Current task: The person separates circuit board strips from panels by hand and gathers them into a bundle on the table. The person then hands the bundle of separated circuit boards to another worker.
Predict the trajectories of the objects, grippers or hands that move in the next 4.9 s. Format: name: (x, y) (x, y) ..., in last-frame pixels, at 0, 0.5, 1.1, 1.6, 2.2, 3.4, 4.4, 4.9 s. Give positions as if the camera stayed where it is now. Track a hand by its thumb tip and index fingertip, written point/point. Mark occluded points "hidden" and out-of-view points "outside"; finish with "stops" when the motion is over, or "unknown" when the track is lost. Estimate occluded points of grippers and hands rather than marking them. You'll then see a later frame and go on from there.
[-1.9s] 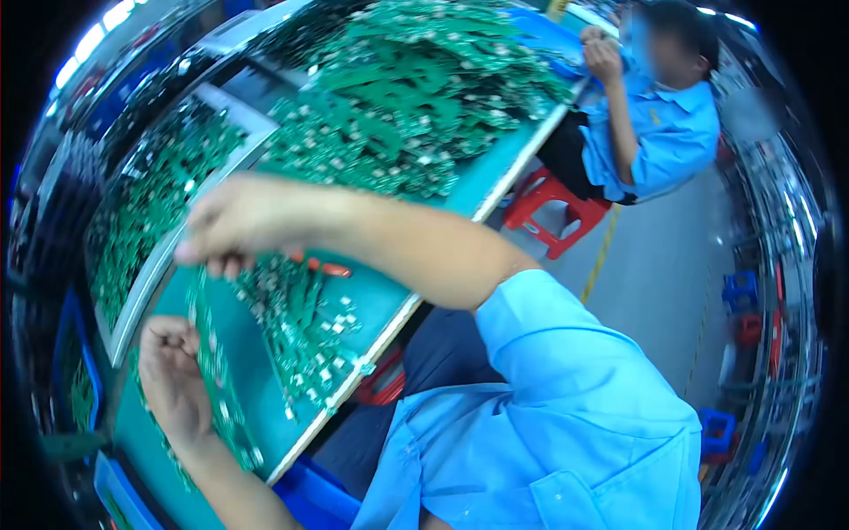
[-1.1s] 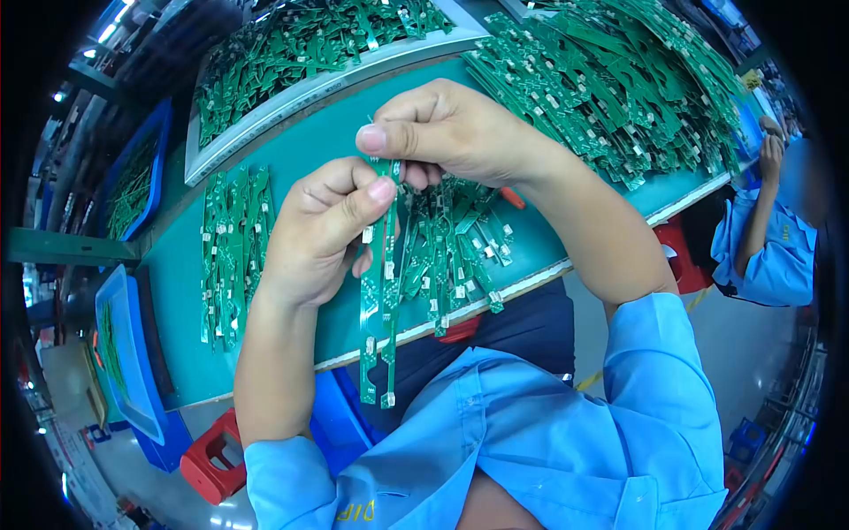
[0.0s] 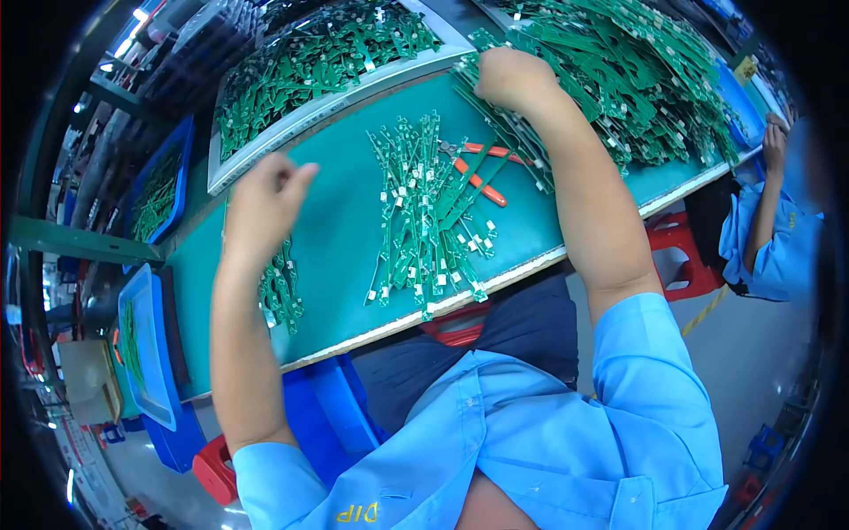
green circuit board panel: (507, 130) (475, 92) (381, 179) (365, 196) (387, 181) (332, 232) (349, 199) (340, 253)
left hand: (311, 169)/(295, 178) (392, 151)/(389, 144) (377, 170)/(382, 133) (360, 181)/(400, 134) (423, 203)/(416, 160) (294, 139)/(305, 150) (170, 213)/(236, 175) (361, 169)/(347, 191)
right hand: (487, 88)/(492, 79) (459, 47)/(454, 49) (359, 108)/(360, 78) (441, 53)/(434, 23) (375, 74)/(389, 99) (370, 117)/(396, 134) (394, 83)/(400, 107) (350, 148)/(370, 181)

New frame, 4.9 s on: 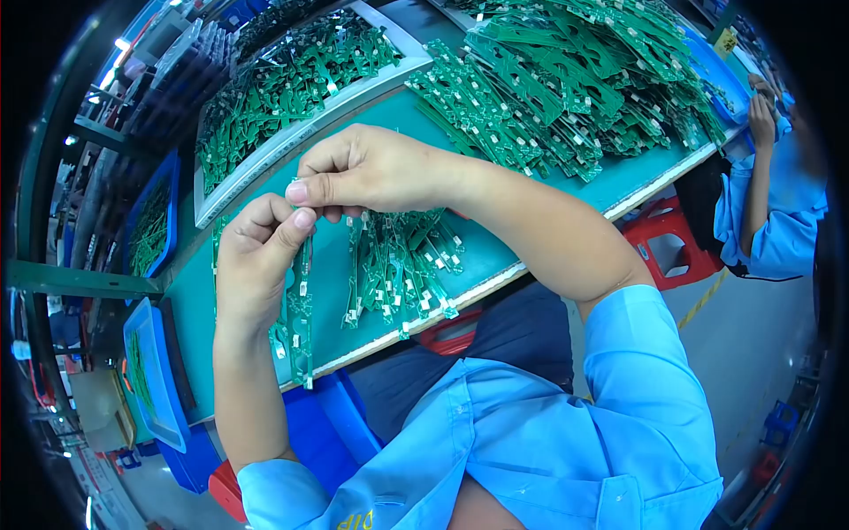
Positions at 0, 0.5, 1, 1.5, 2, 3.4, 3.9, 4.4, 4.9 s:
green circuit board panel: (297, 291) (254, 280) hidden hidden hidden hidden hidden hidden hidden
narrow green circuit board strip: (305, 291) (337, 268) (328, 241) stops
green circuit board panel: hidden hidden (472, 130) (479, 114) (356, 217) (302, 254) (240, 143) (312, 239) (307, 320)
left hand: (308, 210)/(300, 231) (257, 205)/(258, 226) (244, 216)/(234, 217) (498, 448)/(488, 407) (319, 152)/(317, 179) (260, 181)/(275, 192) (156, 240)/(172, 197) (203, 234)/(222, 230) (314, 212)/(310, 240)
right hand: (289, 196)/(319, 220) (310, 149)/(333, 165) (444, 93)/(453, 66) (446, 76)/(439, 40) (309, 119)/(315, 118) (332, 129)/(354, 118) (331, 91)/(343, 103) (314, 170)/(350, 173) (288, 195)/(332, 210)

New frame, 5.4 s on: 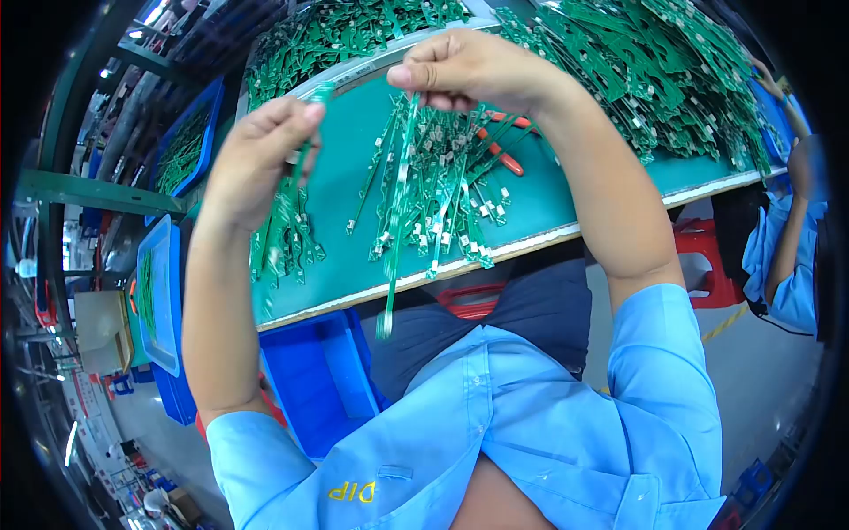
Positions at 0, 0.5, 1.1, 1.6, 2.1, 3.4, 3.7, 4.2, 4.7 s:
bundle of green circuit board strips: (440, 183) (440, 183) (440, 175) (415, 177) (411, 177) (359, 114) (358, 132) (315, 146) (298, 155)
left hand: (321, 107)/(312, 138) (311, 124)/(293, 124) (433, 159)/(384, 132) (402, 168)/(373, 148) (390, 148)/(370, 143) (389, 182)/(337, 94) (394, 189)/(330, 91) (372, 184)/(319, 108) (321, 175)/(295, 122)
right hand: (386, 81)/(420, 105) (430, 58)/(443, 57) (479, 190)/(505, 170) (415, 205)/(432, 149) (390, 167)/(450, 99) (358, 186)/(399, 51) (351, 204)/(383, 64) (321, 209)/(337, 78) (345, 221)/(353, 112)

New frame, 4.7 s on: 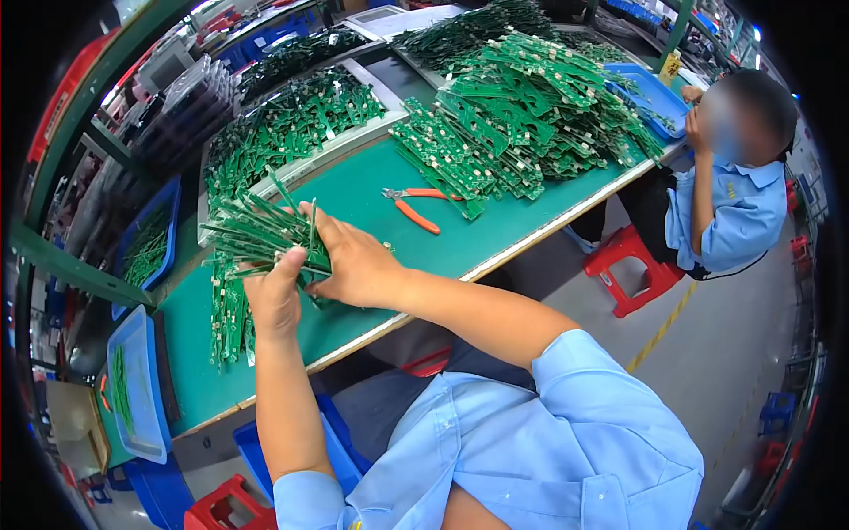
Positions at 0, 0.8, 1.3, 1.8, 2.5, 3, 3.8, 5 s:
bundle of green circuit board strips: (272, 238) (275, 241) (285, 249) (293, 244) (283, 240) (294, 223) (290, 228) (557, 90)
left hand: (298, 247)/(274, 210) (284, 233)/(263, 200) (327, 253)/(281, 198) (331, 255)/(302, 199) (306, 245)/(288, 195) (284, 207)/(294, 185) (261, 201)/(275, 193) (316, 203)/(342, 183)
right hand: (313, 289)/(311, 202) (329, 283)/(327, 196) (336, 294)/(331, 221) (333, 293)/(338, 218) (335, 302)/(331, 240) (326, 294)/(326, 245) (323, 266)/(310, 243) (586, 152)/(551, 132)

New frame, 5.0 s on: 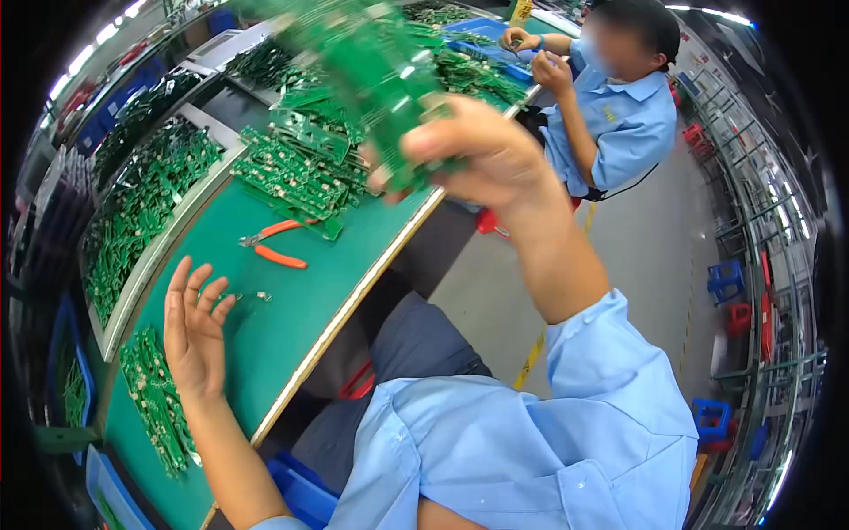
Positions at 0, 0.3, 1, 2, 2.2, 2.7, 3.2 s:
bundle of green circuit board strips: (365, 73) (556, 37) (538, 57) hidden hidden hidden hidden
green circuit board panel: hidden hidden hidden hidden hidden (283, 171) (193, 302)
left hand: (171, 295)/(191, 259) (198, 290)/(213, 265) (234, 288)/(237, 278) (243, 289)/(246, 280) (234, 289)/(238, 281) (219, 289)/(227, 280) (171, 288)/(181, 285)
right hand: (416, 137)/(373, 125) (570, 72)/(550, 62) (541, 78)/(533, 75) (484, 89)/(470, 83) (299, 180)/(304, 167) (267, 162)/(279, 149) (225, 322)/(221, 300)

